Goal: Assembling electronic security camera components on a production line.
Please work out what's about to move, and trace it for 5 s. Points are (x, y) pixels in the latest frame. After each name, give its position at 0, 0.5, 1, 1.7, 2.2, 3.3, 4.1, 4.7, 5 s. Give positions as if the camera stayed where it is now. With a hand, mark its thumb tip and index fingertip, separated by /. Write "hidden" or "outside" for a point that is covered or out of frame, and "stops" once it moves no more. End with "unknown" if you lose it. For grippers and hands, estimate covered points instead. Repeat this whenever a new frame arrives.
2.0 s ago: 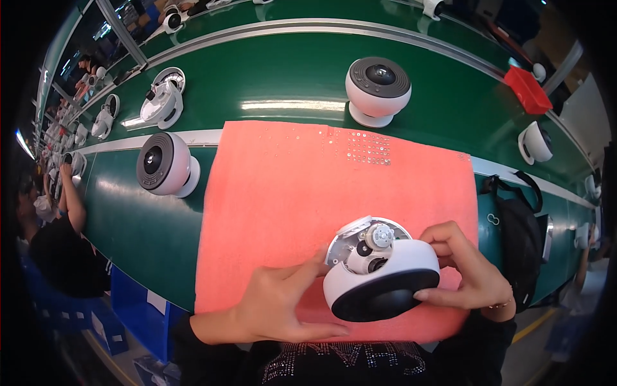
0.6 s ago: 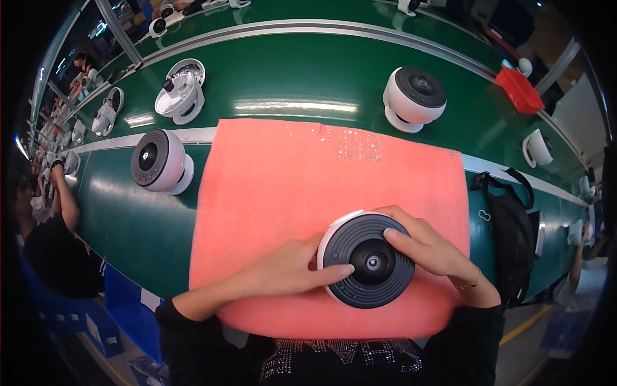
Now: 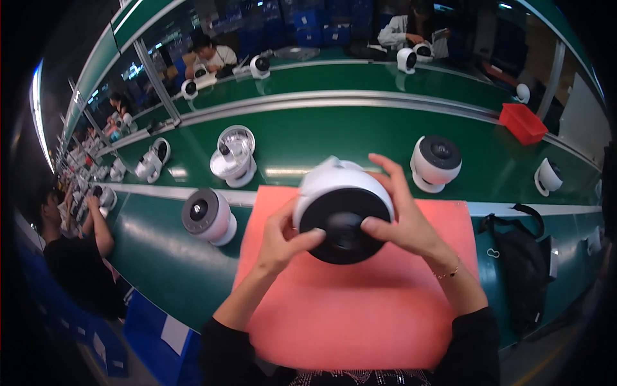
white dome camera with black face: (343, 212) (318, 162) (381, 153) (484, 166) stops
white dome camera with black face: (233, 157) (233, 157) (233, 157) (273, 145) (313, 189) (354, 286) (354, 289) (354, 300) (372, 292)
left hand: (322, 236)/(318, 193) (292, 168)/(313, 158) (305, 176)/(277, 171) (245, 144)/(248, 146) (286, 156)/(302, 161) (339, 314)/(324, 278) (338, 307)/(307, 299) (343, 315)/(341, 282) (360, 331)/(341, 256)
right hand: (361, 225)/(373, 159) (340, 188)/(362, 145) (401, 151)/(394, 163) (354, 201)/(348, 172) (397, 267)/(374, 256) (367, 284)/(373, 266) (366, 311)/(352, 290) (364, 295)/(363, 268) (369, 318)/(388, 251)

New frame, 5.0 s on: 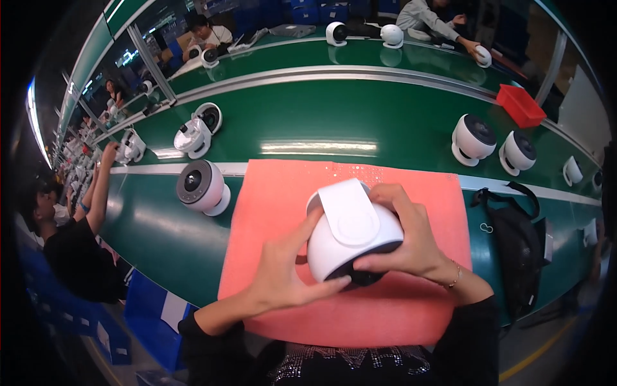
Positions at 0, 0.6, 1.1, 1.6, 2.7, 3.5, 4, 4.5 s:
white dome camera with black face: (352, 234) (280, 170) (355, 96) (379, 101) (422, 126) stops
white dome camera with black face: (196, 133) (196, 133) (196, 133) (196, 133) (297, 128) (334, 253) (324, 241) (334, 246)
left hand: (344, 281)/(324, 203) (201, 197)/(242, 132) (284, 96)/(277, 107) (220, 124)/(216, 136) (259, 109)/(274, 126) (363, 237)/(354, 248) (314, 267)/(305, 228) (316, 260)/(289, 257)
right hand: (352, 266)/(369, 197) (299, 248)/(342, 122) (338, 123)/(379, 90) (381, 104)/(395, 105) (383, 182)/(354, 171) (362, 272)/(358, 239) (348, 244)/(349, 229) (352, 229)/(370, 232)

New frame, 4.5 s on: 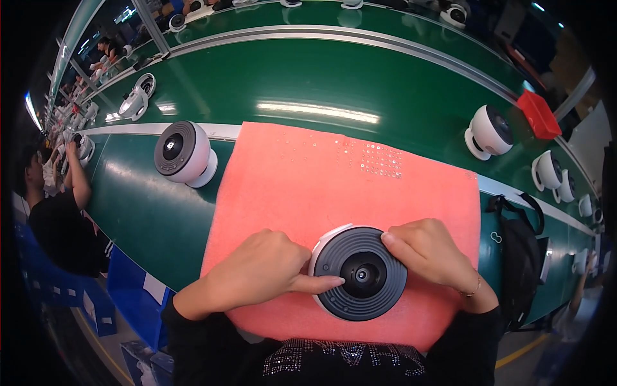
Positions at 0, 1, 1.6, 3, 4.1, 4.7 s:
white dome camera with black face: (359, 273) (353, 282) (344, 283) (369, 216) (414, 86) (455, 100)
left hand: (331, 287)/(292, 275) (334, 293)/(286, 289) (330, 289)/(280, 292) (327, 279)/(305, 157) (311, 130)/(245, 99) (199, 160)/(153, 148)
right hand: (383, 246)/(401, 248) (371, 311)/(348, 277) (363, 330)/(349, 255) (372, 269)/(396, 154) (448, 80)/(416, 80) (471, 90)/(483, 112)

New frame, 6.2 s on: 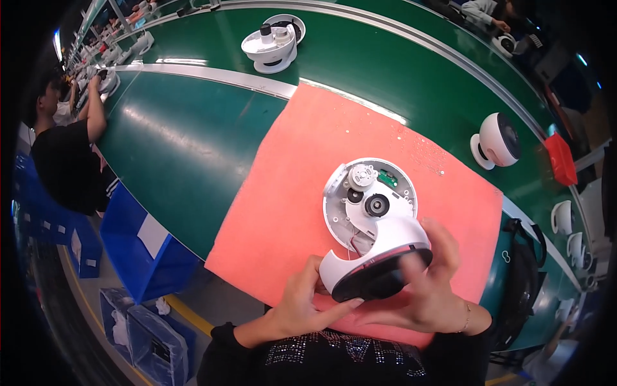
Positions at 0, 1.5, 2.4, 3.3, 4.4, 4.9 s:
white dome camera with black face: (371, 224) (375, 215) (373, 217) (377, 218) (382, 214) (394, 209)
left hand: (357, 300)/(337, 265) (350, 294)/(362, 244) (349, 296)/(368, 254) (365, 293)/(368, 256) (362, 287)/(353, 259) (375, 279)/(341, 242)
right hand: (369, 305)/(385, 258) (400, 298)/(411, 258) (399, 299)/(395, 262) (402, 294)/(397, 257) (418, 287)/(426, 241) (442, 281)/(456, 233)

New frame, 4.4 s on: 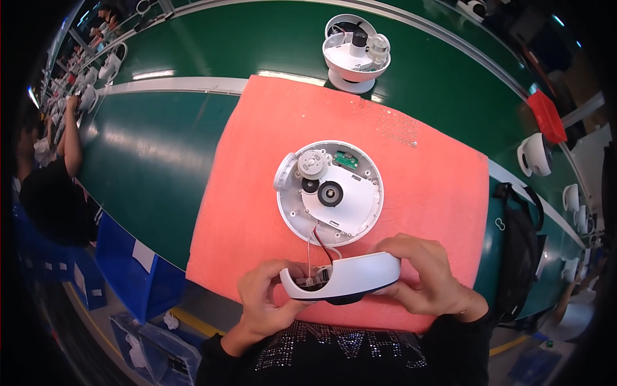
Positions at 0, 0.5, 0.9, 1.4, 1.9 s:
white dome camera with black face: (331, 209) (362, 201) (384, 201) (340, 206) (324, 213)
open white dome camera with wired cover: (355, 56) (355, 56) (355, 56) (402, 59) (264, 109)
left hand: (314, 295)/(297, 267) (315, 291)/(283, 249) (315, 289)/(291, 249) (269, 273)/(288, 248) (258, 280)/(275, 248)
right hand: (372, 295)/(371, 244) (399, 290)/(405, 235) (421, 291)/(431, 241) (441, 71)/(444, 72) (297, 91)/(283, 88)

